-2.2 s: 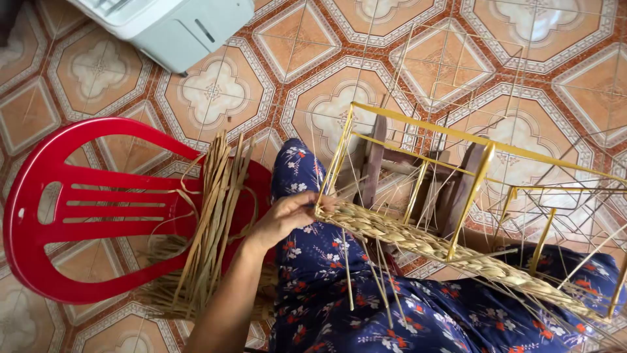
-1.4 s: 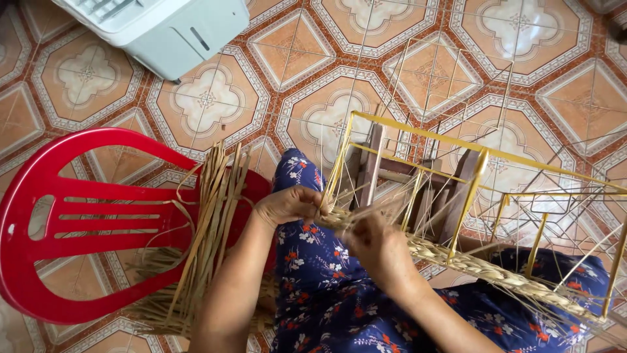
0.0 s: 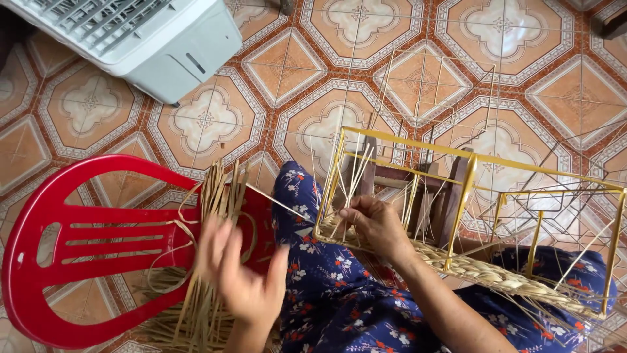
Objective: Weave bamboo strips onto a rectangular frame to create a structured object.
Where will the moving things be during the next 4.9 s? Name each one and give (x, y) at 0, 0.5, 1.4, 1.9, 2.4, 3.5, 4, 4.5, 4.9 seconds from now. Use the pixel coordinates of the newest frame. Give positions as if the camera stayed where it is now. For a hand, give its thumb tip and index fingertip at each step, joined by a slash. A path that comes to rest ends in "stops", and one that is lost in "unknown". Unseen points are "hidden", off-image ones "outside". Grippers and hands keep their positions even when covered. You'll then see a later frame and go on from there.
yellow wire basket frame with woven strips: (462, 222) (462, 229) (466, 232) (467, 233) (467, 229) (465, 230) (466, 231) stops
left hand: (281, 248)/(234, 234) (334, 243)/(333, 236) (336, 244)/(331, 243) (336, 225)/(331, 227) (336, 228)/(332, 228) (326, 221)/(321, 218) (351, 248)/(338, 239) (353, 247)/(349, 243) (353, 230)/(345, 231)
right hand: (344, 212)/(343, 218) (355, 221)/(344, 218) (339, 264)/(333, 259) (341, 192)/(338, 203) (340, 202)/(341, 207) (344, 249)/(342, 243) (354, 224)/(352, 219) (355, 238)/(355, 237) (359, 208)/(363, 198)

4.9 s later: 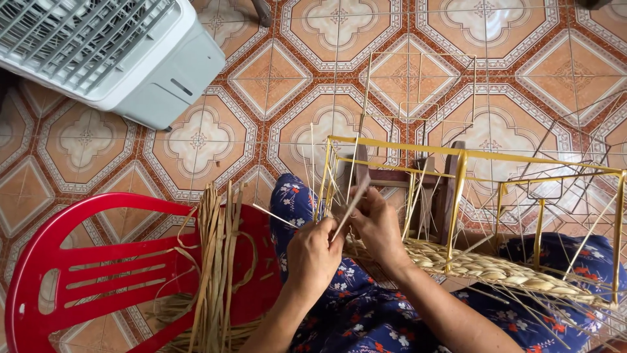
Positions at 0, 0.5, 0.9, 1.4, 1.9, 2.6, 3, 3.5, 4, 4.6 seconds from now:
left hand: (343, 230)/(334, 233) (345, 240)/(339, 237) (342, 237)/(339, 232) (336, 228)/(330, 228) (359, 248)/(349, 243) (352, 257)/(347, 249) (352, 253)/(348, 242) (353, 254)/(357, 246) (359, 247)/(351, 246) (347, 235)/(348, 224)
right hand: (346, 207)/(349, 197) (345, 217)/(350, 210) (344, 221)/(348, 215) (347, 226)/(360, 198) (369, 208)/(371, 206) (359, 231)/(364, 232) (353, 243)/(362, 236) (357, 259)/(354, 253) (359, 194)/(355, 201) (365, 208)/(363, 210)

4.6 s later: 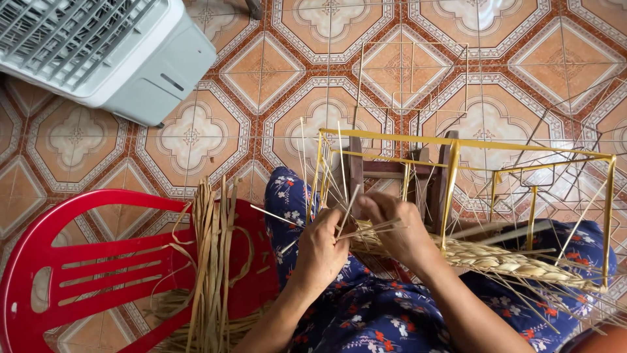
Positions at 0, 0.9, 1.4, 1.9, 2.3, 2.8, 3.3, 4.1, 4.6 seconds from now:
left hand: (346, 231)/(348, 220) (367, 255)/(359, 244) (369, 261)/(368, 256) (375, 246)/(367, 238) (359, 220)/(358, 222) (370, 230)/(366, 228) (383, 256)/(367, 242) (378, 242)/(375, 241) (380, 232)/(374, 234)
right hand: (365, 203)/(362, 205) (371, 221)/(371, 227) (363, 271)/(362, 261) (370, 180)/(363, 193) (399, 201)/(397, 185) (389, 228)/(388, 218) (382, 194)/(386, 202) (394, 197)/(395, 206) (399, 193)/(399, 182)

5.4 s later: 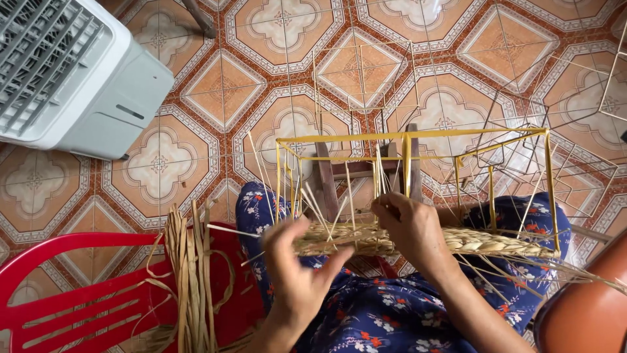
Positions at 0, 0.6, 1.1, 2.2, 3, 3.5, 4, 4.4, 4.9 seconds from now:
left hand: (353, 242)/(313, 214) (376, 249)/(371, 243) (382, 254)/(380, 248) (378, 236)/(374, 232) (397, 246)/(390, 237) (390, 227)/(381, 233) (393, 232)/(385, 227) (414, 295)/(412, 282) (415, 250)/(415, 245)
right hand: (377, 208)/(377, 203) (375, 202)/(374, 191) (381, 251)/(384, 248) (395, 220)/(397, 211) (404, 192)/(410, 172) (397, 181)/(400, 155) (425, 252)/(431, 229) (417, 200)/(418, 203) (423, 219)/(429, 223)

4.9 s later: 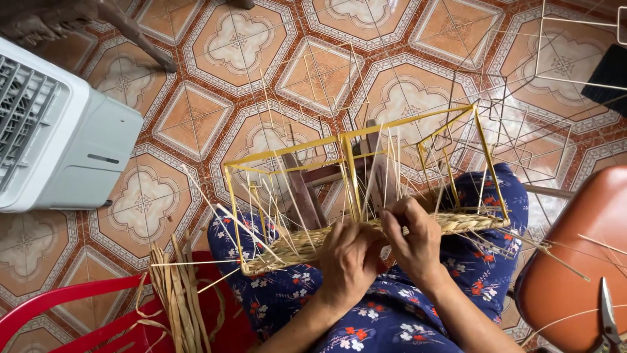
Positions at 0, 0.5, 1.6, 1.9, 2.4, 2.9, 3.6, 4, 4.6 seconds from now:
yellow wire basket frame with woven strips: (361, 192) (356, 194) (347, 198) stops
left hand: (382, 241)/(381, 237) (377, 232)/(369, 223) (382, 248)/(380, 240) (382, 253)/(386, 246) (382, 241)/(377, 222) (380, 221)/(376, 210) (393, 242)/(383, 235) (398, 240)/(399, 231) (379, 224)/(373, 222)
right hand: (385, 211)/(391, 213) (408, 232)/(409, 226) (382, 216)/(380, 208) (391, 235)/(391, 229) (378, 197)/(379, 166) (414, 208)/(415, 195) (390, 210)/(392, 205) (405, 230)/(408, 226) (381, 178)/(384, 174)

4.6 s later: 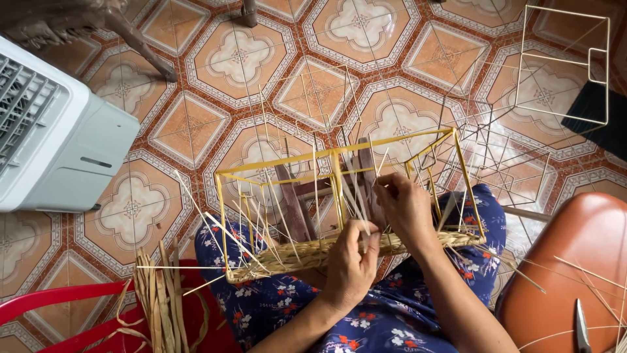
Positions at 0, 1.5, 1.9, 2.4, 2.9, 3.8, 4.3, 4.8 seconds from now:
left hand: (375, 231)/(370, 229) (406, 254)/(386, 244) (407, 249)/(409, 243) (407, 232)/(390, 239) (404, 214)/(407, 214) (421, 247)/(419, 244) (407, 226)/(415, 225) (421, 233)/(417, 239)
right hand: (378, 187)/(381, 183) (401, 207)/(399, 204) (413, 230)/(410, 223) (393, 191)/(401, 169) (442, 282)/(444, 262) (435, 237)/(438, 233) (421, 194)/(423, 192) (429, 191)/(431, 185)

